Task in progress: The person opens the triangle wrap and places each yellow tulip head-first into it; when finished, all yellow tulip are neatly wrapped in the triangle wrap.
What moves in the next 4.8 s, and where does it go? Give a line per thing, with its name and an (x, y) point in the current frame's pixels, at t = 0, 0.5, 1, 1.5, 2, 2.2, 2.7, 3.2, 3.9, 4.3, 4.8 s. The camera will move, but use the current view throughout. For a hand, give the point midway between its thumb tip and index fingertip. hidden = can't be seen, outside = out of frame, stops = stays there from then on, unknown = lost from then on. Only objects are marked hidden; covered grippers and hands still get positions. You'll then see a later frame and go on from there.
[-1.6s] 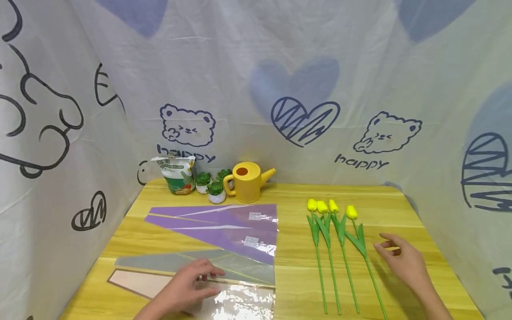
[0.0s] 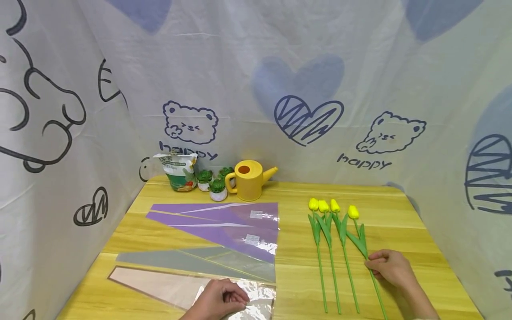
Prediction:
yellow tulip: (367, 258) (367, 258) (367, 258) (368, 258) (374, 256) (373, 253) (370, 248) (368, 246) (353, 256) (334, 259) (315, 268)
left hand: (246, 295) (248, 289) (247, 294) (247, 287) (248, 285) (248, 286) (248, 286) (249, 287) (249, 285) (250, 283) (251, 281)
right hand: (360, 256) (360, 256) (359, 255) (360, 256) (366, 250) (365, 246) (363, 242) (360, 241) (344, 249) (325, 254) (307, 263)

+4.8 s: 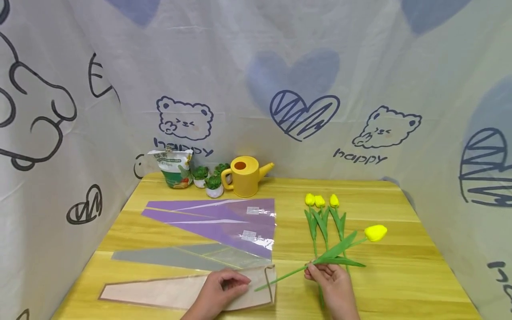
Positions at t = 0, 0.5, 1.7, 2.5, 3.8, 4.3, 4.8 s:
pink triangle wrap with brown border: (193, 292) (195, 290) (203, 290) stops
yellow tulip: (312, 263) (298, 269) (282, 272) (282, 273) (283, 272) (283, 272) (285, 276)
left hand: (248, 277) (249, 276) (257, 272) (261, 275) stops
right hand: (304, 258) (291, 265) (277, 268) (278, 272) (316, 242) (312, 251) (316, 255)

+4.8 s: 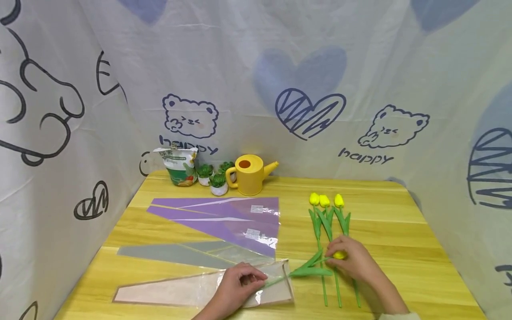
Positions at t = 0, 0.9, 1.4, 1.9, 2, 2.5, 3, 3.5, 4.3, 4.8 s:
pink triangle wrap with brown border: (207, 288) (210, 284) (211, 282) (214, 281) (213, 281) (212, 280) (211, 279) (212, 279) stops
yellow tulip: (289, 275) (268, 278) (255, 282) (247, 282) (245, 282) (240, 281) (240, 282) (238, 281) (229, 281) (226, 280)
right hand: (320, 255) (306, 265) (293, 268) (286, 270) (285, 270) (285, 265) (298, 265) (296, 265) (288, 268) (285, 269)

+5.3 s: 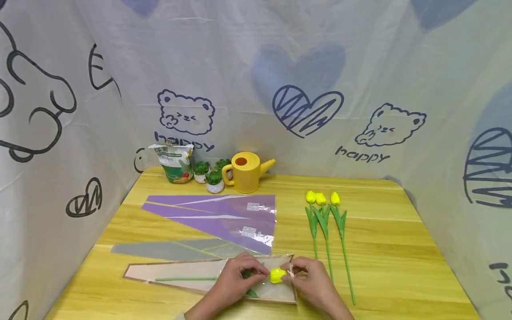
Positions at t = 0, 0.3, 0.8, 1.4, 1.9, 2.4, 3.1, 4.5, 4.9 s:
right hand: (278, 269) (275, 269) (273, 270) (273, 270) (278, 267) (284, 260) (281, 269) (296, 261) (330, 244)

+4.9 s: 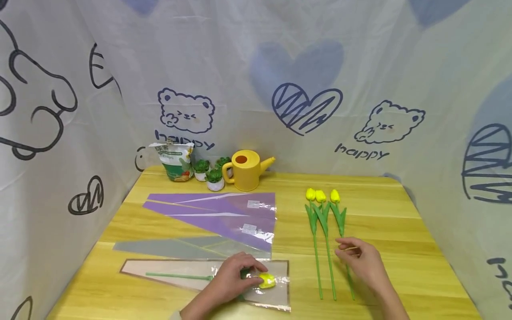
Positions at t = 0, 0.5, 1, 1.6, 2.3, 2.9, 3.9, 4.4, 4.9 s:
yellow tulip: (342, 236) (342, 236) (342, 236) (342, 236) (343, 237) (343, 237) (347, 235) (347, 224) (341, 221)
left hand: (263, 270) (250, 248) (248, 243) (250, 237) (249, 238) (247, 234) stops
right hand: (329, 241) (337, 239) (336, 239) (337, 240) (337, 241) (337, 241) (342, 236) (340, 223) (332, 219)

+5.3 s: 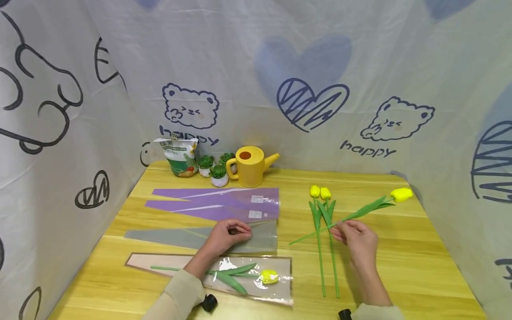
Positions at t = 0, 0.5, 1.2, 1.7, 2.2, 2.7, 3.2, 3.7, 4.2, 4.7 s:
yellow tulip: (340, 221) (326, 223) (299, 227) (287, 227) (283, 228) stops
right hand: (331, 219) (316, 222) (290, 226) (280, 227) (275, 227) (275, 231) (277, 229) (319, 203) (312, 213) (311, 216)

